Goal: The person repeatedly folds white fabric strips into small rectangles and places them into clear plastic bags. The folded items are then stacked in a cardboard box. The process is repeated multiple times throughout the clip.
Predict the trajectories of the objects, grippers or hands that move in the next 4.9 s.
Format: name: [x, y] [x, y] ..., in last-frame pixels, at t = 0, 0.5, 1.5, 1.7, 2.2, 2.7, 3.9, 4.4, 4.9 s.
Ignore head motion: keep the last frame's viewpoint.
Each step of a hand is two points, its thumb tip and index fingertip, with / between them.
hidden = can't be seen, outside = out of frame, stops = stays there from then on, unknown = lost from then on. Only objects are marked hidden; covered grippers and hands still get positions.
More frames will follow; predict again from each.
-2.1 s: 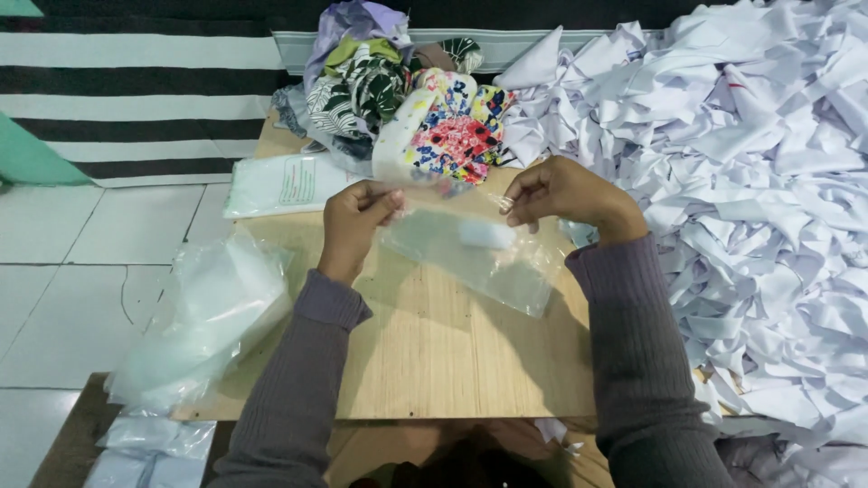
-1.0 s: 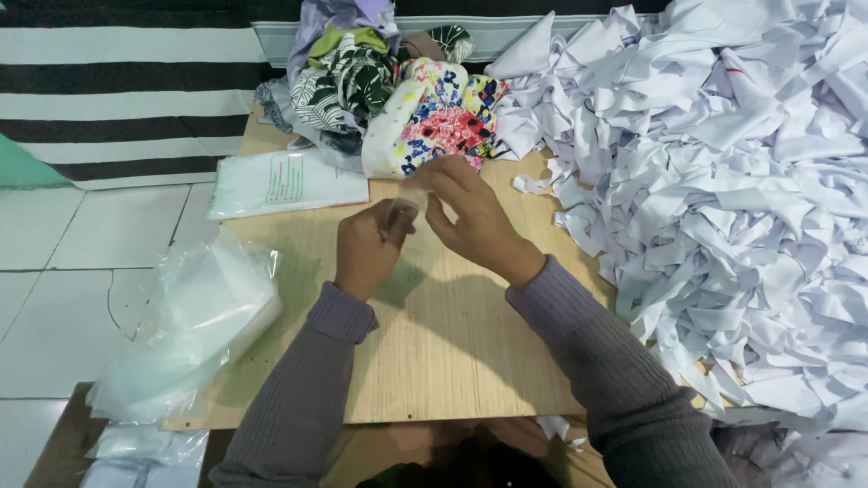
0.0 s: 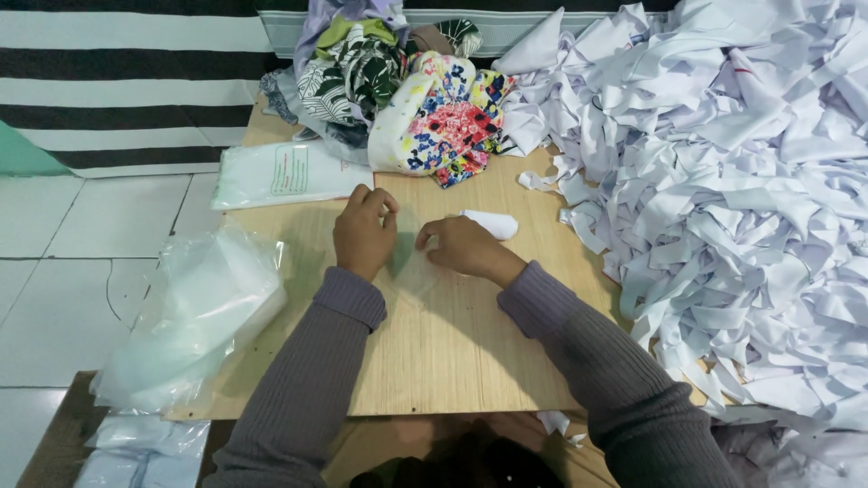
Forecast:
clear plastic bag: [408, 255] [404, 245] [400, 232] [390, 231] [374, 237] [430, 236] [436, 243] [440, 241] [442, 227]
small folded white fabric bundle: [491, 224] [491, 224] [489, 228] [487, 231] [490, 200] [469, 214] [443, 256] [444, 254] [448, 239]
left hand: [387, 218]/[391, 213] [358, 219]/[350, 188] [435, 267]/[427, 265] [434, 265]/[428, 265] [428, 238]/[423, 238] [426, 222]/[423, 223] [438, 238]/[427, 224] [433, 235]/[429, 226] [439, 212]/[427, 214]
right hand: [432, 251]/[422, 247] [442, 254]/[431, 235] [492, 228]/[492, 214] [486, 237]/[491, 225] [476, 205]/[491, 197] [462, 219]/[469, 205] [454, 250]/[435, 232] [458, 243]/[435, 227] [460, 210]/[447, 209]

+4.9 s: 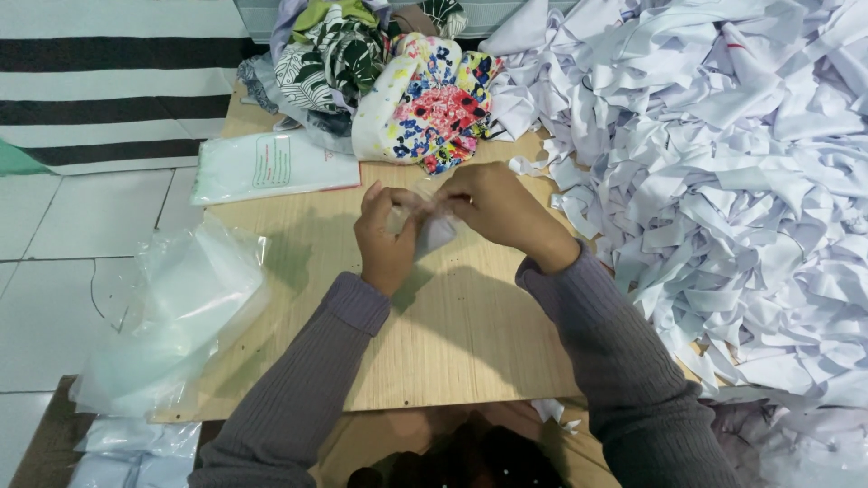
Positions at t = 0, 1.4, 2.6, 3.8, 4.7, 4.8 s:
clear plastic bag: [429, 220] [470, 144] [438, 121] [448, 119] stops
small folded white fabric bundle: [434, 233] [462, 212] [447, 162] [456, 164] stops
large curved white fabric piece: hidden hidden hidden [852, 55] outside outside
left hand: [426, 204]/[413, 207] [438, 210]/[436, 211] [441, 212]/[434, 172] [784, 53]/[756, 65] outside outside
right hand: [447, 201]/[434, 201] [511, 93]/[591, 39] [445, 188]/[461, 145] [786, 77]/[785, 75] [838, 84]/outside [846, 74]/outside

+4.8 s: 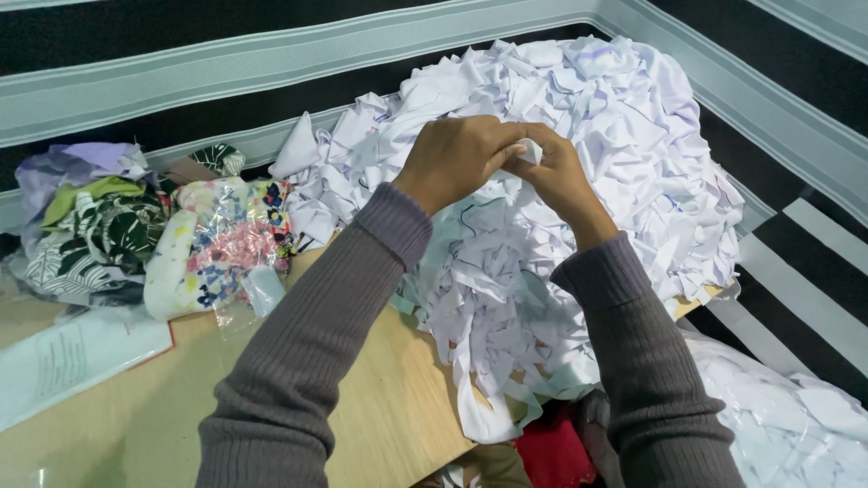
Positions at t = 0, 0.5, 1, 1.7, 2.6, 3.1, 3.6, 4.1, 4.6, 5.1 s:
large curved white fabric piece: [525, 153] [345, 316] [296, 398] [284, 403] [284, 403] [284, 403] [284, 403] [284, 403] [284, 403] [281, 395]
white fabric strip with dark edge: hidden hidden hidden hidden [487, 199] [424, 242] [305, 329] [287, 380] [292, 378] [296, 374]
left hand: [518, 147]/[519, 139] [301, 325]/[306, 305] [230, 396]/[225, 388] [328, 331]/[325, 315] [479, 194]/[480, 194] [431, 261]/[416, 202] [264, 345]/[270, 300] [248, 400]/[242, 371] [251, 404]/[246, 383] [287, 406]/[287, 387]
right hand: [491, 160]/[497, 135] [408, 285]/[394, 267] [358, 341]/[360, 320] [437, 254]/[429, 250] [496, 202]/[505, 192] [423, 240]/[430, 235] [325, 317]/[332, 304] [326, 357]/[338, 352] [337, 351]/[352, 341] [380, 326]/[389, 315]

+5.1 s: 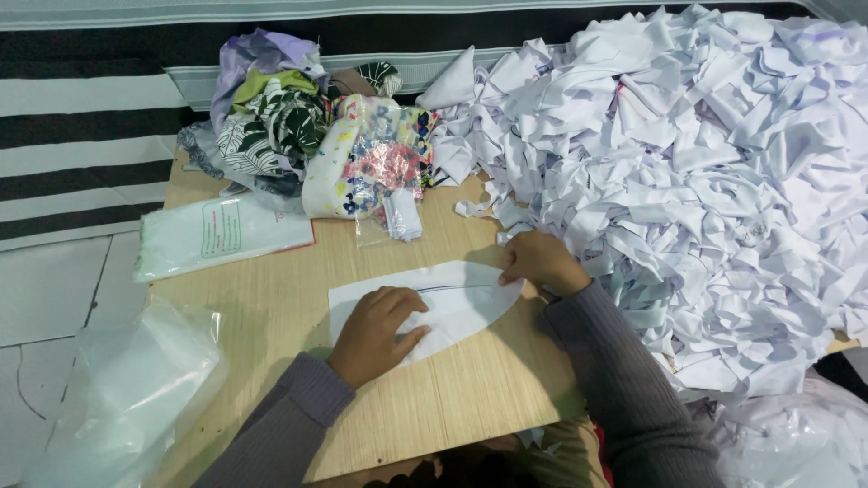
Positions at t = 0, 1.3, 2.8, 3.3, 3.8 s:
large curved white fabric piece: [431, 314] [403, 322] [386, 329] [406, 325] [429, 315]
white fabric strip with dark edge: [437, 301] [420, 314] [376, 326] hidden hidden
left hand: [425, 327]/[426, 310] [430, 332]/[426, 292] [358, 311]/[340, 310] [394, 291]/[383, 298] [415, 303]/[415, 293]
right hand: [503, 280]/[513, 272] [434, 291]/[419, 273] [421, 312]/[405, 303] [420, 313]/[408, 301] [428, 302]/[428, 289]

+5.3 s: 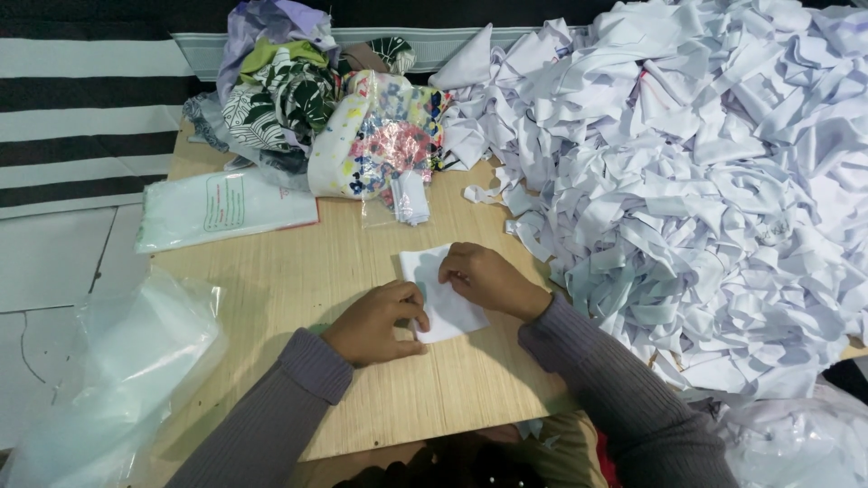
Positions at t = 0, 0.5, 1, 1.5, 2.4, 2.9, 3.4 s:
large curved white fabric piece: [438, 294] [436, 293] [433, 284] [432, 280] [435, 277] [432, 278] [430, 270]
left hand: [422, 349]/[421, 333] [424, 353]/[418, 337] [422, 312]/[415, 309] [435, 331]/[418, 304] [412, 295]/[410, 284] [424, 316]/[421, 302] [417, 290]/[412, 290]
right hand: [451, 278]/[446, 279] [437, 324]/[448, 294] [450, 342]/[449, 307] [458, 295]/[453, 289] [462, 286]/[458, 274] [458, 284]/[448, 285] [453, 293]/[444, 276]

